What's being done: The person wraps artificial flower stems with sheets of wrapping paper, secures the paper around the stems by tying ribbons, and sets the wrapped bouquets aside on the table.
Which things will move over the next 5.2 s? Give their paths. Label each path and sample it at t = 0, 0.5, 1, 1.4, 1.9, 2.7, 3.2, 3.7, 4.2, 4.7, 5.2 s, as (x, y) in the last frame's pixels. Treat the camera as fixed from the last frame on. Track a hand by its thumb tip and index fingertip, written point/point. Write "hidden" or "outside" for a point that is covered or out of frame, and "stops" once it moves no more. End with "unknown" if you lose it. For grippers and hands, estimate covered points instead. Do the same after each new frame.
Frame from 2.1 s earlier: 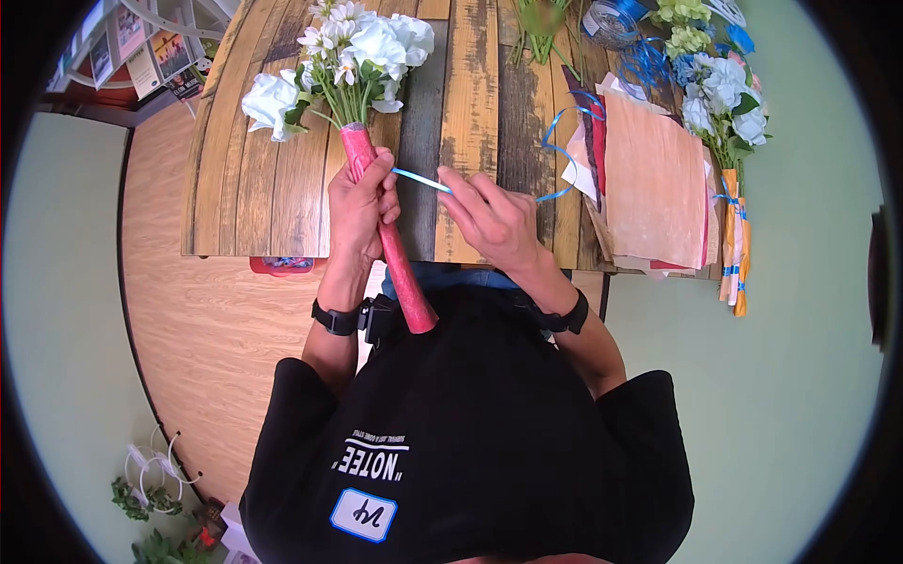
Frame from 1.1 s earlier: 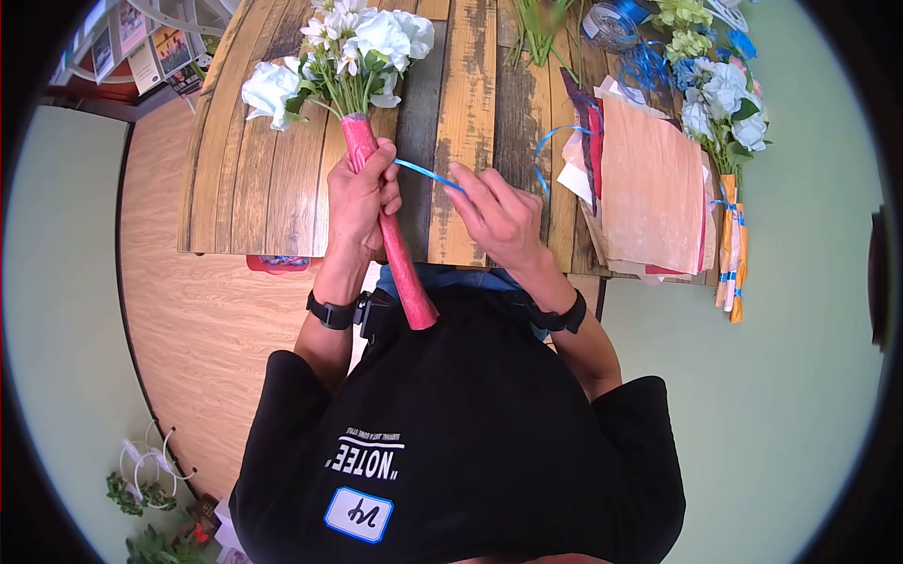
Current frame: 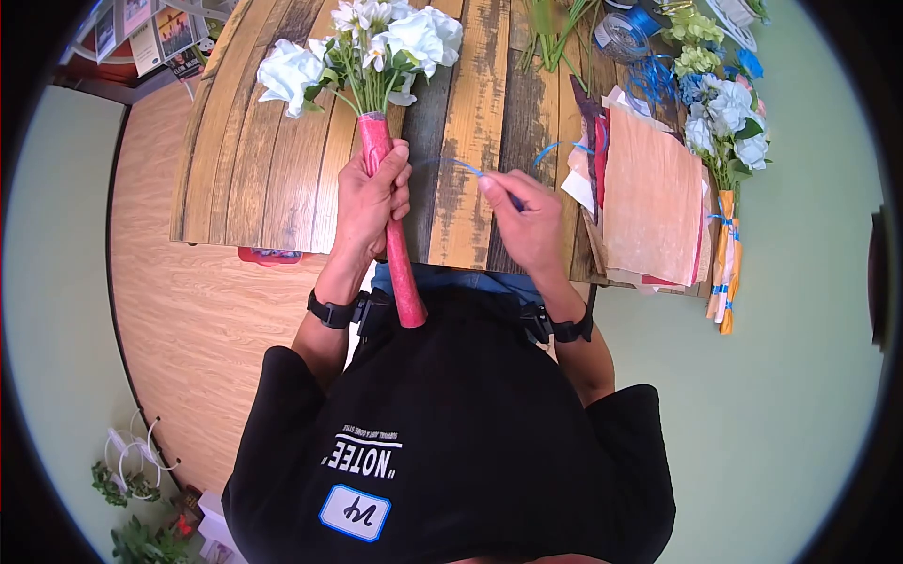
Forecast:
white flower bouquet wrapped in red paper: (372, 121) (424, 138) (448, 154) (464, 165) (479, 167) (481, 164) stops
thin blue ribbon strip: (505, 195) (465, 149) (430, 175) (464, 198) (466, 221) (468, 203) (482, 199) (482, 198) (476, 202) (500, 219) (512, 227)
left hand: (402, 147)/(404, 149) (443, 186)/(436, 159) (456, 193)/(409, 147) (468, 202)/(437, 157) (478, 201)/(470, 170) (467, 198)/(470, 161) (472, 193)/(469, 168) (481, 202)/(478, 182) (475, 184)/(468, 158) (465, 175)/(470, 163) (460, 175)/(469, 162)
right hand: (484, 184)/(484, 178) (469, 149)/(463, 163) (461, 162)/(457, 176) (459, 179)/(451, 187) (474, 191)/(466, 200) (469, 213)/(471, 201) (489, 201)/(487, 211) (494, 202)/(490, 217) (487, 203)/(480, 219) (508, 202)/(495, 214) (522, 223)/(516, 202)

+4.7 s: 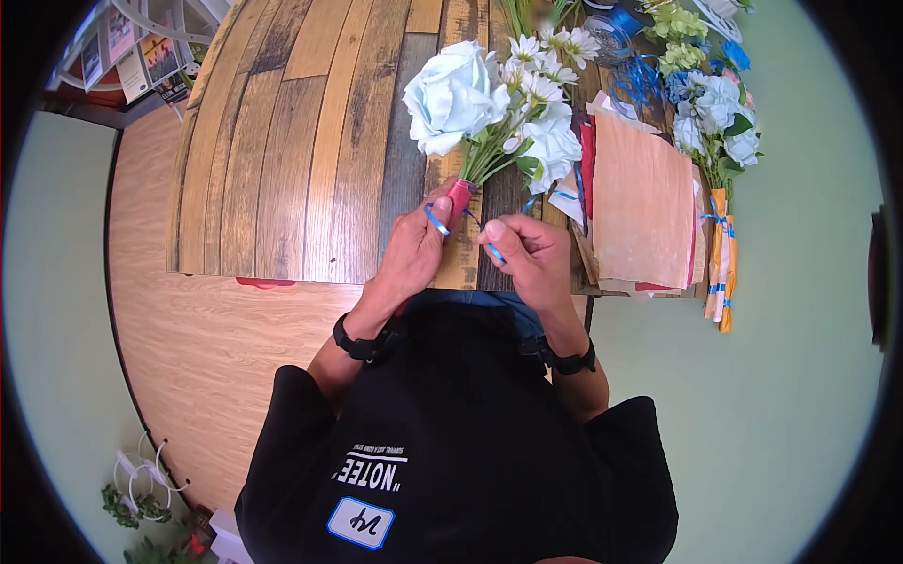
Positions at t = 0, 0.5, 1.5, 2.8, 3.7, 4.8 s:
white flower bouquet wrapped in red paper: (463, 183) (460, 182) (459, 178) (455, 176) (446, 168) (461, 178)
thin blue ribbon strip: (485, 243) (498, 250) (500, 238) (484, 196) (422, 195) (468, 228)
left hand: (448, 201)/(454, 185) (444, 200)/(453, 184) (434, 198)/(452, 197) (437, 196)/(451, 197) (422, 184)/(438, 215) (446, 202)/(443, 171)
right hand: (492, 227)/(480, 238) (507, 247)/(500, 226) (513, 244)/(515, 261) (480, 216)/(498, 184) (452, 202)/(446, 189) (480, 225)/(475, 236)

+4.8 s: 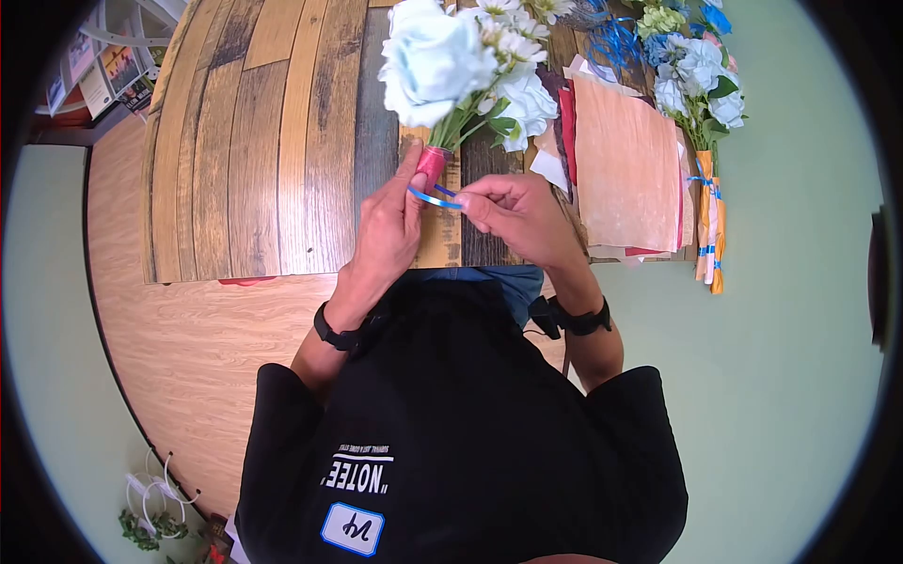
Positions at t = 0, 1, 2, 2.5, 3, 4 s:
white flower bouquet wrapped in red paper: (437, 151) (498, 189) (499, 206) stops
thin blue ribbon strip: (449, 203) (478, 235) (446, 117) (478, 126) (491, 186) (465, 200)
left hand: (423, 177)/(417, 145) (470, 225)/(455, 215) (478, 229)/(460, 186) (482, 232)/(473, 196) (466, 237)/(479, 205) (467, 241)/(482, 204)
right hand: (462, 199)/(457, 211) (445, 199)/(448, 210) (442, 61)/(464, 87) (472, 45)/(485, 71) (499, 219)/(490, 197) (456, 176)/(487, 184)

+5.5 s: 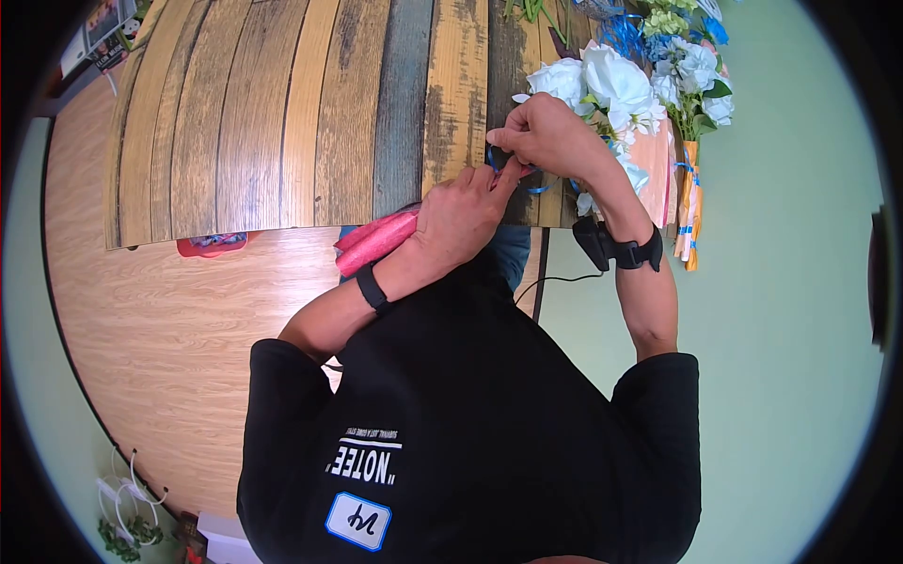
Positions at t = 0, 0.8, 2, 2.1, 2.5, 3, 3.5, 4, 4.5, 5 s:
white flower bouquet wrapped in red paper: (536, 164) (529, 155) (529, 156) (528, 155) (530, 150) (558, 177) (570, 189) (538, 159) (499, 122) (481, 109)
thin blue ribbon strip: (494, 158) (549, 130) (511, 136) (511, 137) (520, 186) (514, 222) (515, 223) (473, 217) (483, 165) (470, 170)
left hand: (494, 196)/(514, 161) (503, 174)/(488, 154) (508, 175)/(509, 158) (507, 175)/(509, 157) (513, 161)/(508, 148) (535, 183)/(509, 219) (536, 187)/(515, 229) (502, 161)/(488, 207) (473, 139)/(464, 166) (459, 128)/(460, 108)
right hand: (492, 133)/(522, 152) (508, 186)/(513, 201) (538, 191)/(538, 213) (546, 189)/(542, 211) (556, 189)/(536, 202) (512, 168)/(507, 130) (472, 169)/(460, 126) (480, 155)/(475, 149) (489, 155)/(482, 150) (476, 153)/(465, 155)

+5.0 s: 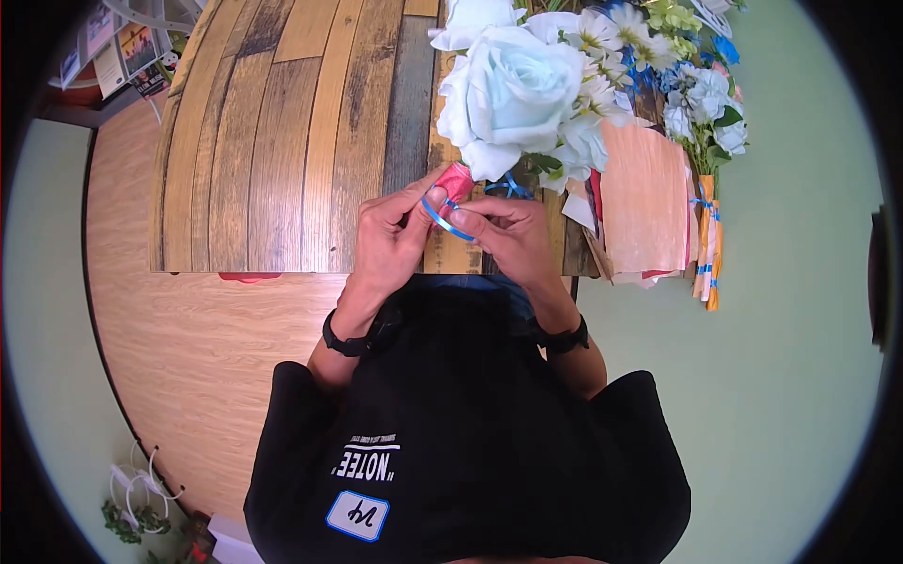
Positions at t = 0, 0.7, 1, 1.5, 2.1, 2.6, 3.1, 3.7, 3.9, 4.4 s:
white flower bouquet wrapped in red paper: (463, 173) (498, 200) (515, 208) (519, 232) (515, 241) (534, 225) (480, 215) (444, 190) (446, 181) (493, 198)
thin blue ribbon strip: (454, 230) (476, 237) (491, 265) (495, 237) (482, 221) (484, 269) (451, 260) (451, 219) (459, 216) (487, 246)
left hand: (441, 193)/(445, 172) (464, 228)/(481, 190) (473, 243)/(491, 211) (482, 257)/(490, 230) (485, 255)/(493, 228) (474, 261)/(487, 240) (461, 228)/(465, 203) (420, 205)/(440, 225) (423, 197)/(439, 223) (462, 224)/(474, 189)
right hand: (459, 214)/(453, 215) (514, 218)/(505, 220) (497, 218)/(487, 228) (505, 149)/(486, 159) (454, 140)/(448, 156) (440, 154)/(451, 134) (509, 251)/(502, 237) (468, 232)/(457, 239) (476, 231)/(466, 230) (513, 247)/(503, 248)

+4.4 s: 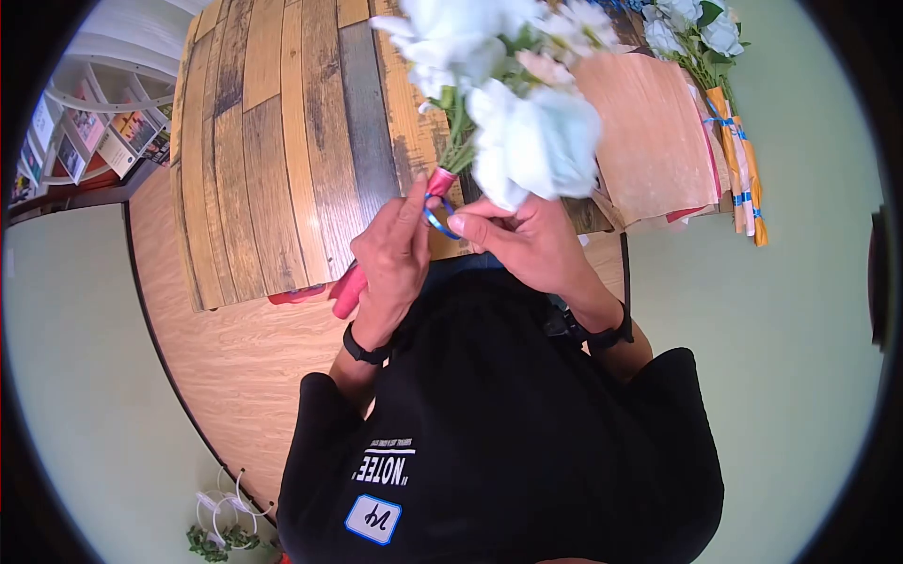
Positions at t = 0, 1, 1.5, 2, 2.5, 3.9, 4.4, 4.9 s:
white flower bouquet wrapped in red paper: (444, 175) (502, 217) (493, 229) (490, 228) (435, 193) (454, 183) (494, 184) (500, 212)
thin blue ribbon strip: (442, 226) (465, 224) (443, 208) (437, 197) (416, 238) (448, 224) (465, 224) (463, 234)
left hand: (423, 209)/(418, 173) (471, 243)/(467, 225) (468, 251)/(465, 222) (468, 253)/(469, 226) (419, 218)/(419, 195) (432, 217)/(433, 184) (461, 225)/(464, 194) (470, 233)/(460, 227)
right hand: (457, 221)/(453, 224) (431, 140)/(420, 155) (376, 114)/(377, 128) (364, 108)/(365, 113) (437, 340)/(423, 326) (458, 214)/(449, 214) (461, 197)/(452, 211) (421, 147)/(411, 158)

